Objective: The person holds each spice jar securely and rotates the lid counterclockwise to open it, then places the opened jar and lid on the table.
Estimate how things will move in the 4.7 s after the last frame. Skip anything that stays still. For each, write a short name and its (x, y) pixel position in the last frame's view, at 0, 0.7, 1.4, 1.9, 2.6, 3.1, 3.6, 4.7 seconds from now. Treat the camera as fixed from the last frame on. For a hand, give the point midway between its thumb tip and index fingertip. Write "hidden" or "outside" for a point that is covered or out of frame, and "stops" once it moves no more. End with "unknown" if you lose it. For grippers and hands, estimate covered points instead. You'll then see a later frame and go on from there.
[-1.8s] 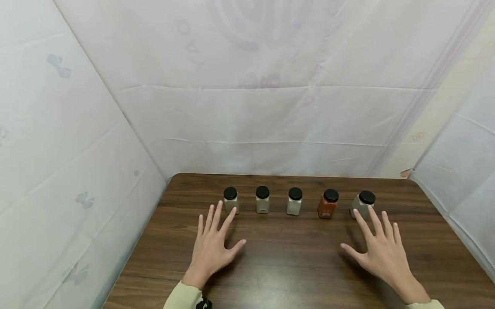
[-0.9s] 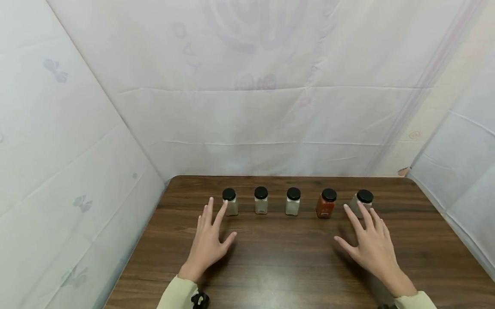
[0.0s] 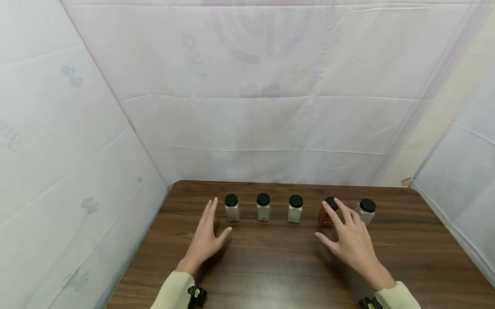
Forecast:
left hand: (217, 214) (217, 208) (221, 207) (224, 206) stops
right hand: (314, 219) (281, 210) (247, 203) (234, 202) (227, 201) stops

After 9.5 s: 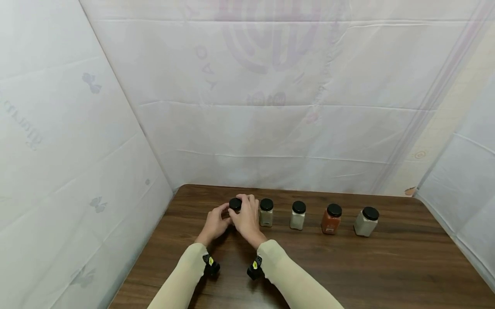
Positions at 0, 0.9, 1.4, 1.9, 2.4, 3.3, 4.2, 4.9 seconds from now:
black spice jar lid: (235, 203) (235, 203) (234, 203) (234, 203) (233, 202) (233, 202) (239, 204) (244, 209)
right hand: (226, 202) (225, 202) (226, 201) (226, 202) (225, 200) (224, 199) (228, 204) (234, 210)

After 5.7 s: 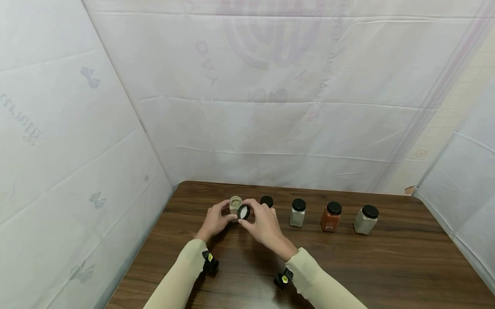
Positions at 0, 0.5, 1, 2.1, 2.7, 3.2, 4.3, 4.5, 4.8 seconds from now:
black spice jar lid: (244, 212) (244, 214) (241, 220) (235, 236) (231, 238) stops
right hand: (234, 213) (234, 215) (233, 221) (227, 238) (224, 240) (224, 240) (226, 237) (230, 233) (234, 231)

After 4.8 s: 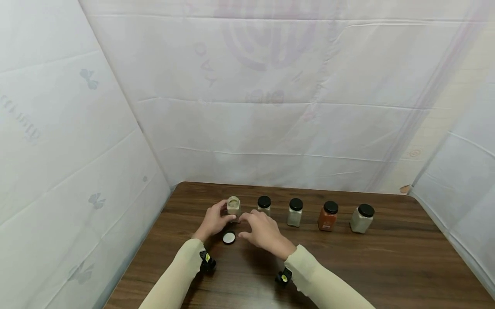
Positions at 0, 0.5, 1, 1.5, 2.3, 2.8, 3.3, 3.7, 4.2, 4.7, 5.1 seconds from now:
left hand: (228, 210) (227, 210) (225, 207) (222, 207) (228, 206) (237, 206) (248, 208) (253, 209) (254, 207) stops
right hand: (232, 230) (237, 229) (246, 225) (260, 223) (269, 222) (270, 216) (268, 209) (264, 205) (263, 203) stops

